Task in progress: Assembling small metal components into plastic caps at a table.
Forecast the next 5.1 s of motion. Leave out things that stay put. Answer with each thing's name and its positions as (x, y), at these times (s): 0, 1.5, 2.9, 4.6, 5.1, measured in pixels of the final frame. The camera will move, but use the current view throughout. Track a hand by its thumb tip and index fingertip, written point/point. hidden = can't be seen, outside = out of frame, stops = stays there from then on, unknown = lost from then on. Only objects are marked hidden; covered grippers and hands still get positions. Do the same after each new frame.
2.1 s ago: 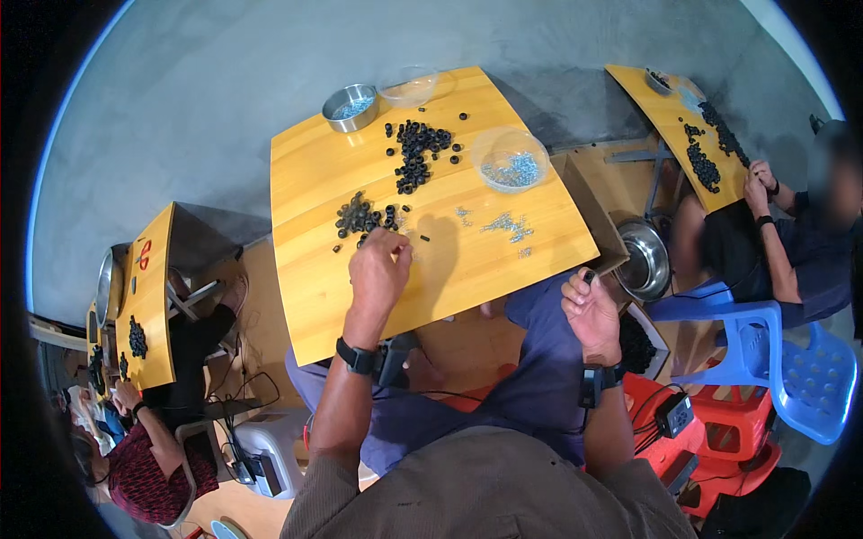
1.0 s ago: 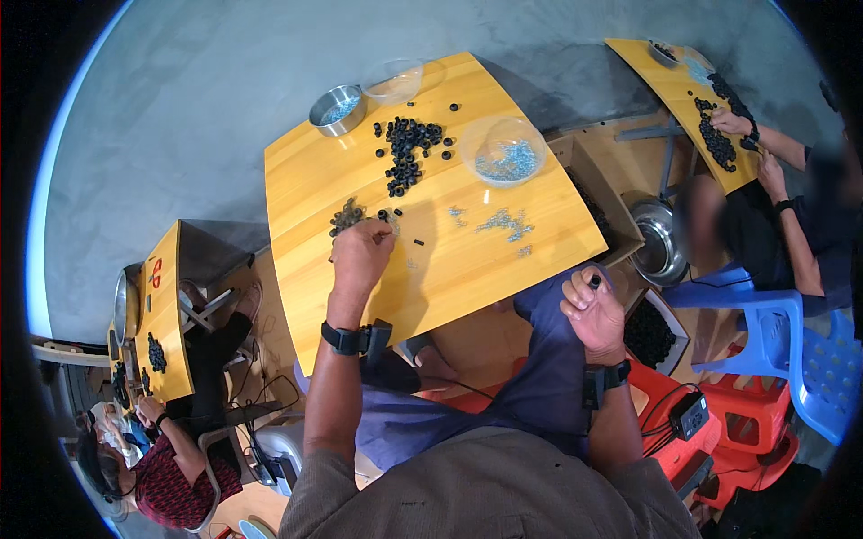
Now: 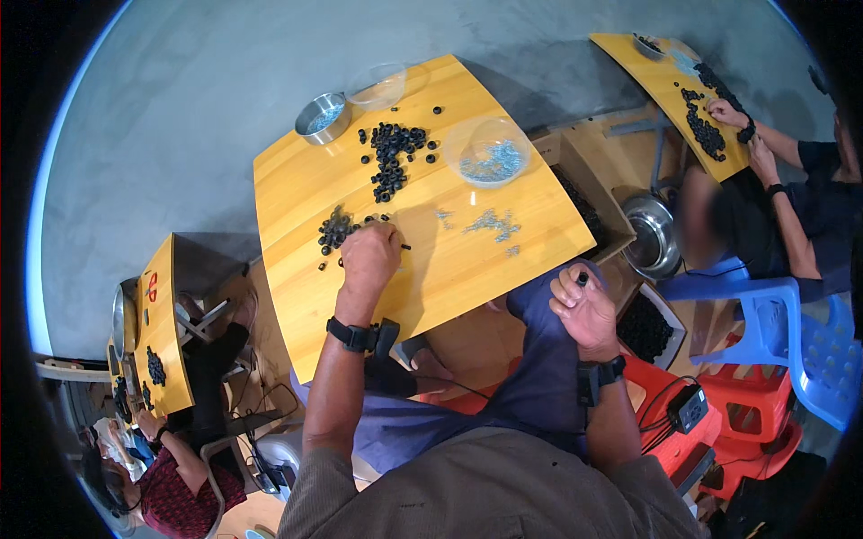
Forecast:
black plastic cap: (583, 279) (581, 279) (472, 339) (448, 378) (462, 412)
small black plastic insert: hidden hidden hidden (417, 378) (442, 430)
left hand: (392, 238)/(388, 239) (444, 241)/(440, 230) (461, 349)/(464, 339) (420, 387)/(413, 379) (440, 438)/(439, 428)
right hand: (592, 283)/(574, 283) (592, 285)/(571, 282) (481, 340)/(465, 340) (461, 375)/(444, 382) (475, 408)/(458, 414)

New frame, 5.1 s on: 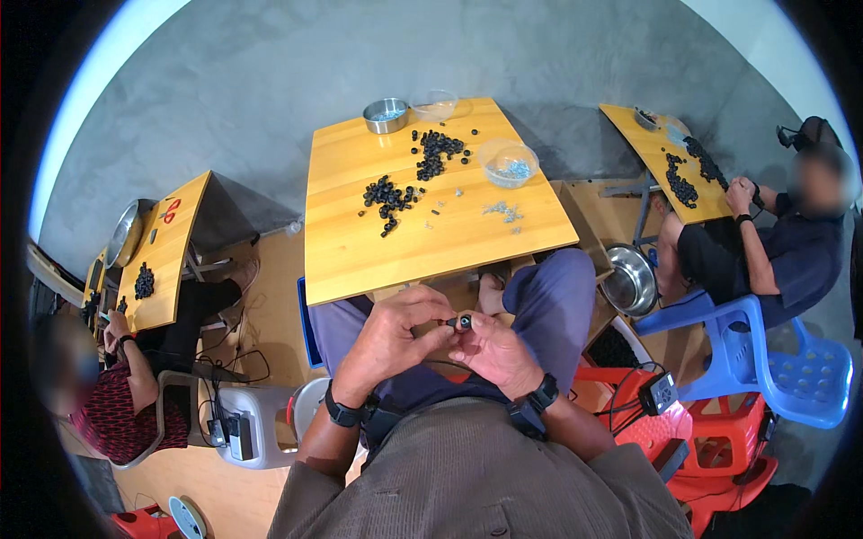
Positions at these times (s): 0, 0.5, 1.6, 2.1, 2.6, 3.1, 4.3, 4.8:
black plastic cap: (464, 322) (465, 319) (465, 317) (467, 315) hidden hidden hidden (534, 260)
left hand: (445, 333)/(447, 318) (452, 323)/(455, 313) (461, 327)/(463, 312) (464, 325)/(462, 309) (476, 312)/(468, 325) (483, 309)/(478, 322) (499, 291)/(495, 305) (478, 274)/(477, 275)
right hand: (476, 320)/(461, 323) (476, 317)/(456, 320) (475, 317)/(457, 322) (475, 314)/(464, 322) (462, 330)/(457, 340) (473, 326)/(465, 336) (485, 311)/(480, 318) (536, 260)/(523, 265)

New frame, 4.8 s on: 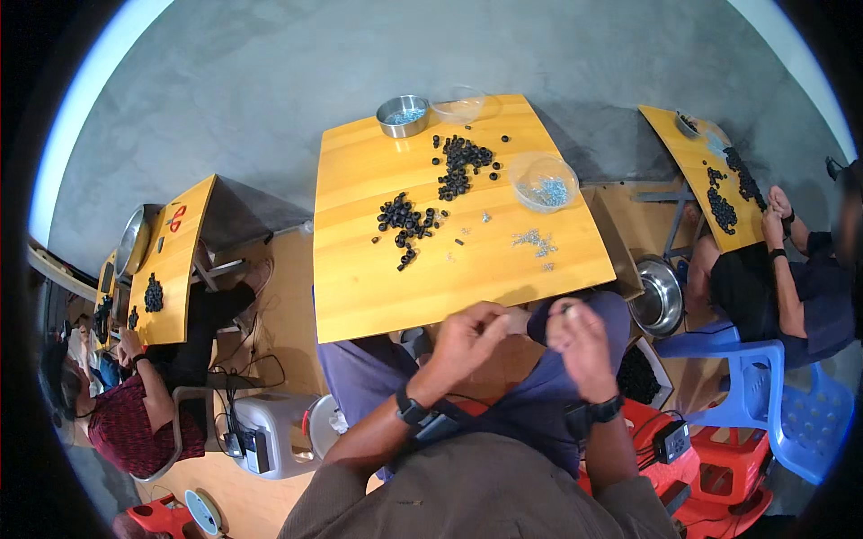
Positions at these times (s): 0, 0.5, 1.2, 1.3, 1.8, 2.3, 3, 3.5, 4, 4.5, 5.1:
left hand: (503, 324)/(502, 321) (440, 250)/(438, 247) (439, 267)/(438, 262) (439, 263)/(438, 257) (475, 225)/(472, 219) (466, 216)/(468, 207) (475, 235)/(477, 230) (505, 238)/(504, 236) (502, 237)/(508, 234) (503, 246)/(502, 236) (389, 279)/(384, 273)
right hand: (568, 310)/(553, 314) (640, 258)/(634, 262) (600, 274)/(595, 270) (601, 275)/(596, 272) (601, 274)/(596, 271) (603, 274)/(597, 272) (604, 275)/(599, 273) (604, 274)/(599, 273) (603, 274)/(599, 272) (605, 275)/(600, 273) (596, 275)/(591, 274)

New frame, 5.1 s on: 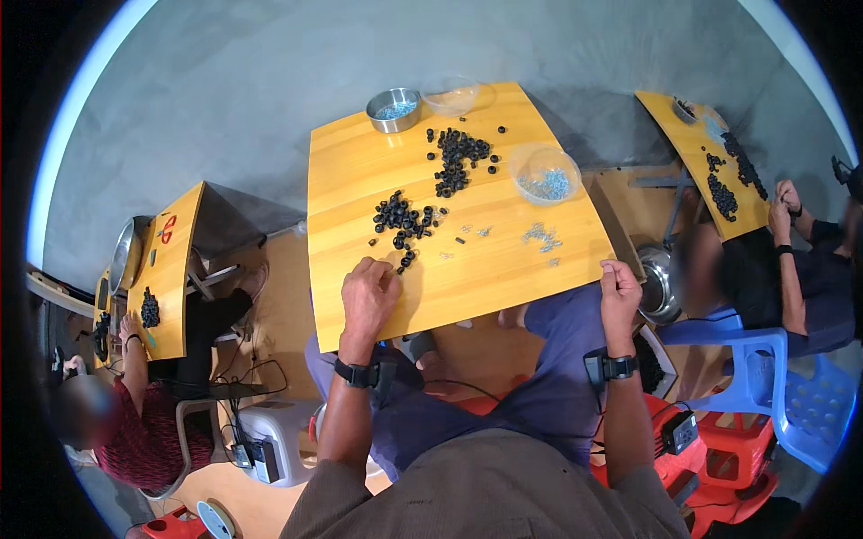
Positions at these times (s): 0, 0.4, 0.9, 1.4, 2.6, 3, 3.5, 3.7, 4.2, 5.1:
black plastic cap: (406, 261) (404, 261) (450, 326) (465, 351) (503, 333) (483, 335) (471, 345) (476, 342) stops
small metal spring pin: hidden hidden hidden hidden hidden (427, 311) (461, 347) (460, 348) (457, 348) hidden
left hand: (392, 281)/(387, 276) (408, 270)/(400, 256) (452, 335)/(441, 322) (466, 358)/(459, 346) (396, 284)/(391, 275) (420, 319)/(419, 311) (454, 358)/(458, 346) (461, 357)/(460, 345) (456, 356)/(454, 350) (475, 359)/(472, 342)
right hand: (604, 270)/(599, 269) (610, 271)/(605, 269) (472, 334)/(463, 321) (472, 345)/(465, 349) (513, 331)/(503, 340) (492, 334)/(482, 338) (482, 345)/(465, 349) (486, 341)/(469, 343) stops

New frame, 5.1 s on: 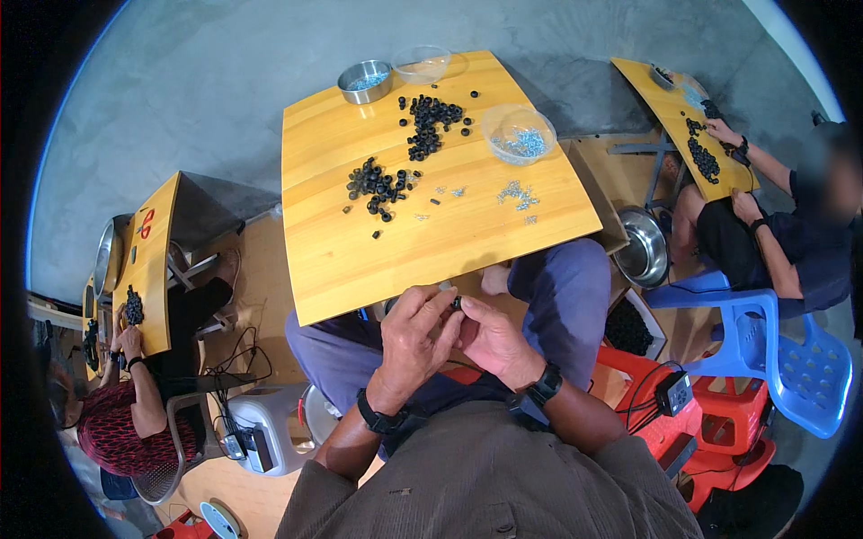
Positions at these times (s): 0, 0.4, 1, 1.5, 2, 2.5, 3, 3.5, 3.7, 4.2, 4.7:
black plastic cap: (457, 303) (465, 306) (504, 281) (457, 294) (465, 301) (467, 303) (469, 306) (465, 312) (463, 315) hidden hidden
small black plastic insert: (376, 234) (376, 234) (377, 237) (408, 264) (451, 302) (452, 302) (464, 306) hidden hidden hidden hidden
left hand: (455, 318)/(450, 299) (464, 321)/(464, 300) (375, 250)/(368, 240) (437, 307)/(442, 293) (446, 311)/(447, 298) (451, 312)/(450, 299) (462, 317)/(461, 302) (462, 324)/(464, 306) (462, 325)/(466, 307) (477, 299)/(474, 310) (472, 288)/(472, 308)
right hand: (464, 300)/(450, 300) (475, 302)/(454, 301) (515, 283)/(500, 290) (470, 292)/(452, 294) (476, 301)/(459, 298) (478, 303)/(457, 301) (478, 305)/(456, 305) (473, 311)/(450, 307) (470, 313)/(450, 313) (465, 320)/(453, 323) (464, 311)/(453, 314)

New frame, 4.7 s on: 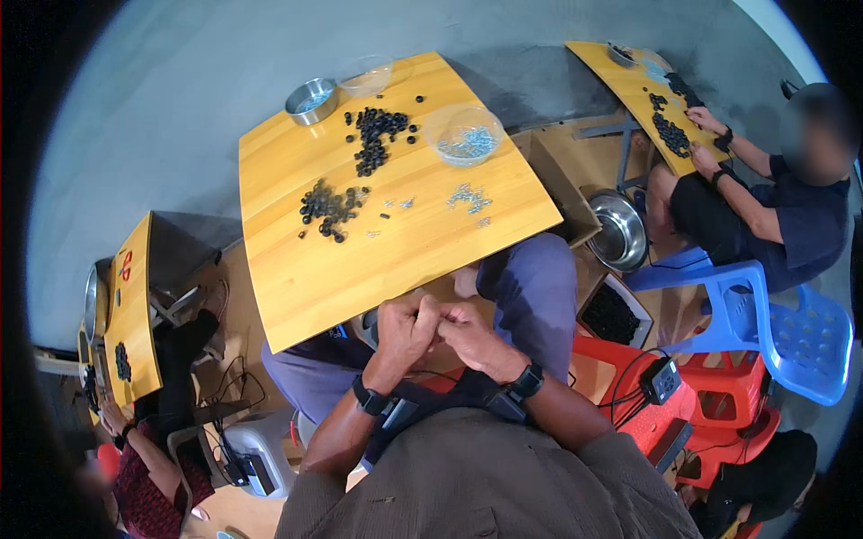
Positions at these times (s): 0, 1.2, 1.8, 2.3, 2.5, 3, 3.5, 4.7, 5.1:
black plastic cap: hidden (463, 311) (450, 322) (445, 324) (442, 323) hidden hidden hidden (441, 311)
left hand: (427, 301)/(431, 320) (459, 324)/(462, 308) (448, 336)/(447, 319) (449, 337)/(450, 319) (447, 335)/(449, 317) (444, 333)/(442, 318) (446, 333)/(443, 313) (437, 293)/(442, 308) (446, 330)/(446, 305)
right hand: (423, 324)/(413, 328) (471, 306)/(451, 310) (462, 320)/(447, 327) (454, 323)/(436, 324) (453, 321)/(436, 324) (451, 324)/(435, 325) (454, 322)/(437, 319) (434, 319)/(424, 321) (456, 306)/(431, 308)

